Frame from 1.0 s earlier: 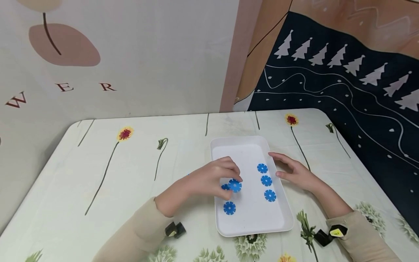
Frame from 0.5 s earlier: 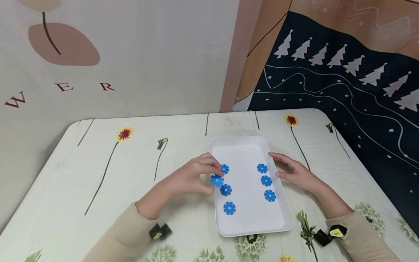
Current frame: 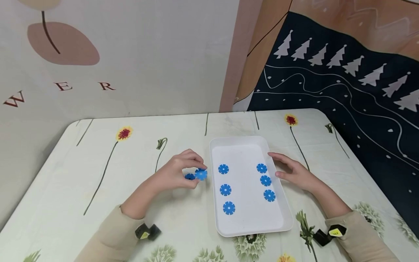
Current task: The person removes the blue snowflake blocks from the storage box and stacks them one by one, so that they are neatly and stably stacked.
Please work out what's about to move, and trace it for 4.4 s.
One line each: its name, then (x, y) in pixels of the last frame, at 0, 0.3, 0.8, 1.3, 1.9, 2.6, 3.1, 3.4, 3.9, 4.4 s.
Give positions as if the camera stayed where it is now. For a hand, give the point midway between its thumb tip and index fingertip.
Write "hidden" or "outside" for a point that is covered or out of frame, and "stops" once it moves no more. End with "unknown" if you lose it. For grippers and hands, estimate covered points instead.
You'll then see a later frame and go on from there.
blue snowflake block: (201, 174) (194, 174) (190, 177) stops
left hand: (196, 176) (190, 176) (185, 178) (185, 180) (185, 180) (185, 181) (187, 176) (194, 179) (216, 194) (229, 205)

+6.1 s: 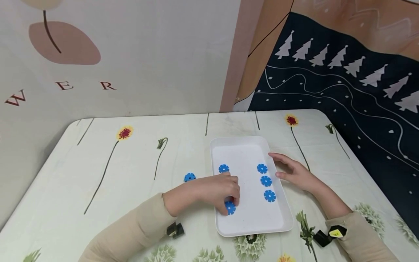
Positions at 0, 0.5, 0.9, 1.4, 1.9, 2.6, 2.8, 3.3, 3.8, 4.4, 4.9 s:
blue snowflake block: (230, 207) (233, 202) (233, 195) (224, 187) (207, 181) (191, 177) stops
left hand: (226, 211) (229, 205) (229, 199) (219, 190) (203, 185) (188, 180) (186, 180) (186, 180) (186, 181) (186, 181) (188, 177)

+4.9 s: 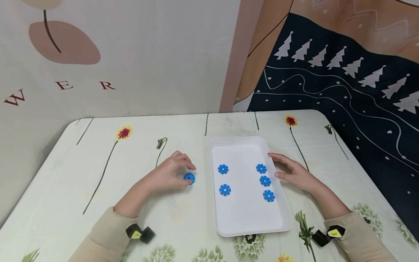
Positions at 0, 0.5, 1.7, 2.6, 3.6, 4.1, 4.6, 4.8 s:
left hand: (187, 177) (196, 169) (220, 169) (220, 173) (221, 172) (222, 171) (220, 173) (217, 172)

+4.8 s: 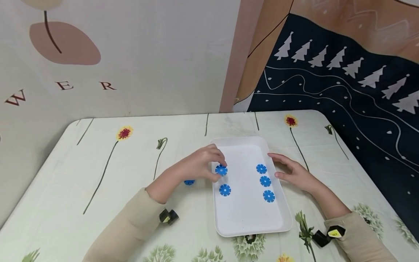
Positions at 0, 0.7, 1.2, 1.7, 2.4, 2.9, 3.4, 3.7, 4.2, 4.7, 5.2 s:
blue snowflake block: (221, 170) (204, 173) (194, 175) (189, 177) stops
left hand: (217, 173) (199, 175) (189, 177) (185, 179) (184, 179) (185, 180) (185, 181) (185, 180) (194, 172) (215, 182) (222, 188)

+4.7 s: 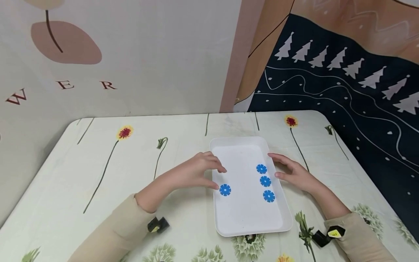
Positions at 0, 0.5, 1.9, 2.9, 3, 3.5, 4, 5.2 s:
blue snowflake block: (225, 190) (225, 190) (225, 191) (226, 187) (227, 186) (221, 180) (204, 174) (188, 176)
left hand: (215, 181) (222, 188) (220, 194) (222, 190) (222, 189) (216, 182) (198, 178) (183, 179)

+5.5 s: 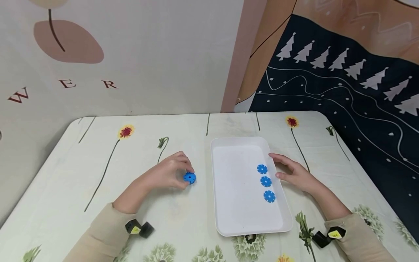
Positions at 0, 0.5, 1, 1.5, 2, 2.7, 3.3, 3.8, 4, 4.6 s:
left hand: (184, 180) (184, 180) (184, 179) (184, 180) (184, 180) (200, 167) (244, 181) (260, 194) (262, 198) (265, 198)

